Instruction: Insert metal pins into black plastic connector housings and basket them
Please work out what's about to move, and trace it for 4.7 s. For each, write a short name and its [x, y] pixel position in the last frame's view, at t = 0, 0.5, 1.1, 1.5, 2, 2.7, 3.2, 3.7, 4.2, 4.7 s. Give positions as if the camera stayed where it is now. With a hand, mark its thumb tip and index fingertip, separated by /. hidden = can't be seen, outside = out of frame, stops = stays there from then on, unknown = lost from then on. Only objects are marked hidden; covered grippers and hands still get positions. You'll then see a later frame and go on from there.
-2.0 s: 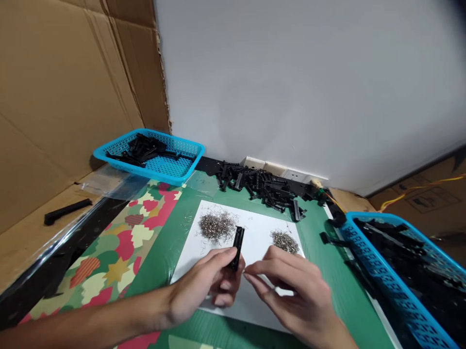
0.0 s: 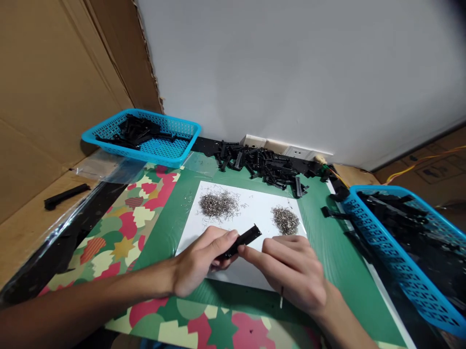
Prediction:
black plastic connector housing: [241, 242] [251, 224] [247, 237] [247, 232] [243, 236] [241, 240] [242, 243] [253, 239] hidden hidden
thin metal rod tool: [281, 298] hidden hidden hidden hidden hidden hidden hidden [465, 245] hidden
slim silver metal tool: hidden hidden [223, 237] [220, 235] [221, 242] [224, 246] [223, 248] [226, 248] [229, 247] hidden
left hand: [239, 227]/[227, 262] [247, 240]/[244, 214] [242, 242]/[247, 234] [243, 237]/[248, 226] [240, 240]/[245, 235] [241, 244]/[242, 242] [239, 242]/[239, 247] [245, 243]/[249, 236] [242, 244]/[252, 249] [240, 256]/[253, 265]
right hand: [262, 252]/[239, 251] [262, 227]/[256, 231] [275, 214]/[260, 207] [270, 213]/[271, 213] [257, 217]/[263, 217] [249, 226]/[249, 230] [249, 230]/[248, 233] [266, 243]/[262, 244] [422, 226]/[424, 231] [341, 213]/[331, 203]

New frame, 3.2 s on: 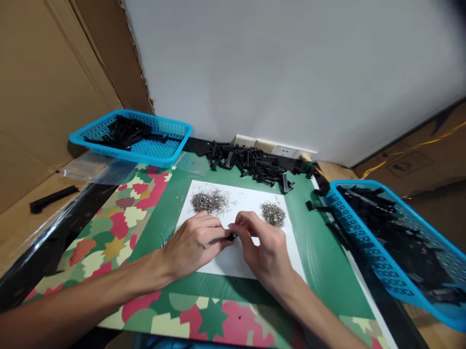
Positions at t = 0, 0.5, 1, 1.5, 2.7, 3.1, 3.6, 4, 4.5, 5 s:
black plastic connector housing: [232, 236] [242, 230] hidden hidden hidden hidden hidden hidden hidden hidden
black plastic connector housing: [319, 207] [319, 207] [319, 207] [316, 203] [242, 256] [253, 291] [243, 243] [202, 201] [229, 206] [228, 208]
thin metal rod tool: hidden hidden [422, 227] hidden [249, 241] hidden hidden hidden hidden hidden
left hand: [230, 235]/[230, 239] [235, 235]/[238, 228] [231, 235]/[241, 240] [230, 247]/[242, 254] [237, 262]/[243, 254] [250, 305]/[243, 281] [240, 243]/[237, 245] [215, 199]/[217, 194] [227, 215]/[229, 220] [227, 216]/[228, 223]
right hand: [238, 222]/[237, 225] [253, 233]/[249, 235] [390, 212]/[391, 216] [323, 204]/[315, 197] [242, 254]/[242, 251] [244, 203]/[237, 204] [243, 200]/[241, 203] [252, 197]/[252, 202] [240, 219]/[235, 221] [238, 221]/[233, 221]

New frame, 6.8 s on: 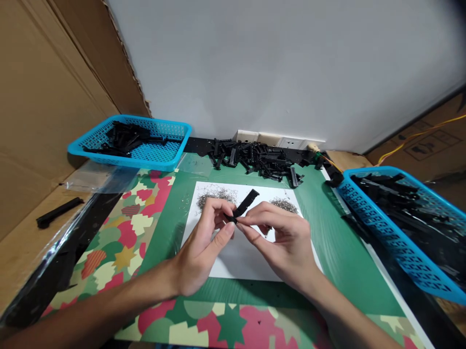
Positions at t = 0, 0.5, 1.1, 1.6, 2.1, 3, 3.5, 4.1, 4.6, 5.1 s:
black plastic connector housing: [244, 206] [245, 208] [247, 214] [245, 221] [248, 223] [243, 228] [245, 232] [248, 231] [261, 254] hidden
thin metal rod tool: [264, 235] [262, 239] [265, 251] [262, 211] hidden hidden hidden hidden hidden outside
slim silver metal tool: hidden hidden hidden hidden hidden [228, 239] [230, 243] [228, 240] [236, 257] hidden
left hand: [231, 223]/[231, 216] [232, 217]/[229, 219] [236, 227]/[240, 218] [235, 227]/[240, 220] [237, 231]/[242, 226] [239, 234]/[240, 237] [241, 239]/[240, 243] [240, 236]/[243, 235] [248, 254]/[256, 249] [238, 251]/[257, 260]
right hand: [244, 226]/[237, 225] [245, 222]/[240, 222] [264, 220]/[247, 221] [261, 211]/[254, 188] [256, 205]/[249, 205] [244, 211]/[245, 223] [244, 215]/[248, 228] [255, 215]/[254, 225] [275, 251]/[268, 255] [437, 197]/[453, 203]

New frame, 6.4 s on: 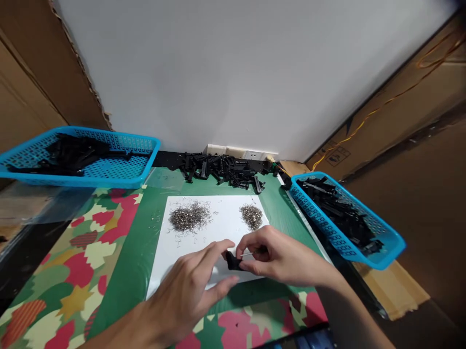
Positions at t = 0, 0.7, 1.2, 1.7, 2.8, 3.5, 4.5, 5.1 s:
black plastic connector housing: [236, 262] [232, 287] [238, 272] [213, 242] [229, 275] [208, 230] [199, 226] [206, 218]
left hand: [228, 270]/[233, 251] [232, 306]/[241, 301] [228, 293]/[242, 291] [213, 240]/[213, 248] [231, 283]/[237, 281] [209, 226]/[210, 225] [204, 221]/[203, 229] [204, 226]/[209, 223]
right hand: [244, 262]/[239, 263] [220, 220]/[213, 216] [221, 221]/[216, 220] [221, 217]/[222, 216] [218, 221]/[215, 222] [210, 221]/[210, 223] [211, 221]/[208, 223] [220, 225]/[219, 226]

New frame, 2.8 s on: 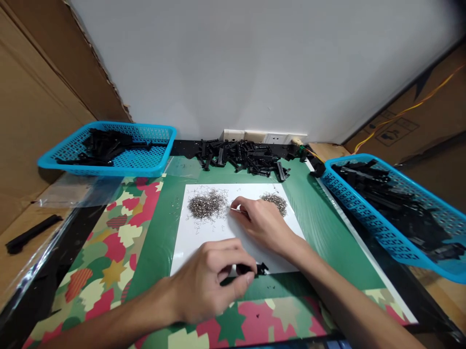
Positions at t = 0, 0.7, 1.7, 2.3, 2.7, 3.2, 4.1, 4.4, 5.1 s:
black plastic connector housing: [249, 269] [226, 219] [217, 215] [223, 206] [233, 205] [230, 205] [231, 209] [231, 211] [238, 214]
thin metal rod tool: hidden hidden hidden hidden hidden hidden [248, 241] [248, 241] [269, 232]
left hand: [251, 275]/[258, 274] [227, 215]/[228, 214] [221, 210]/[221, 217] [221, 214]/[227, 211] [225, 225]/[221, 205] [221, 222]/[221, 219] [219, 224]/[228, 227] [220, 226]/[228, 228] [230, 230]/[228, 224]
right hand: [237, 209]/[234, 211] [227, 209]/[228, 211] [228, 210]/[225, 212] [238, 215]/[237, 215] [237, 221]/[234, 222] [239, 225]/[233, 227] [249, 224]/[244, 238] [247, 226]/[240, 231] [247, 226]/[234, 230]

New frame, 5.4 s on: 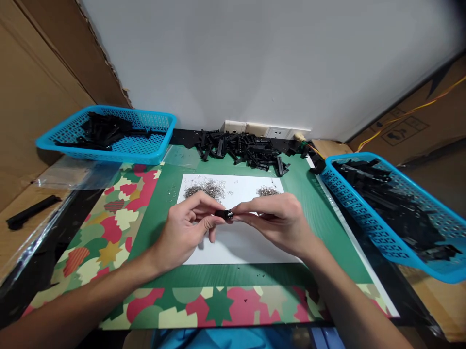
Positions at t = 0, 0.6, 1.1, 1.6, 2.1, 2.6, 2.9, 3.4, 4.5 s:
black plastic connector housing: [225, 215] [235, 206] [237, 202] [234, 207] [234, 208] [230, 205] [230, 207] [229, 211] [227, 216]
thin metal rod tool: [258, 226] [249, 234] [242, 241] hidden hidden hidden hidden hidden hidden
right hand: [237, 215]/[233, 217] [253, 209]/[234, 216] [242, 216]/[233, 209] [242, 212]/[232, 213] [238, 219]/[224, 215] [229, 220]/[230, 224] [229, 220]/[231, 227] [237, 213]/[227, 211] [229, 205]/[231, 212]

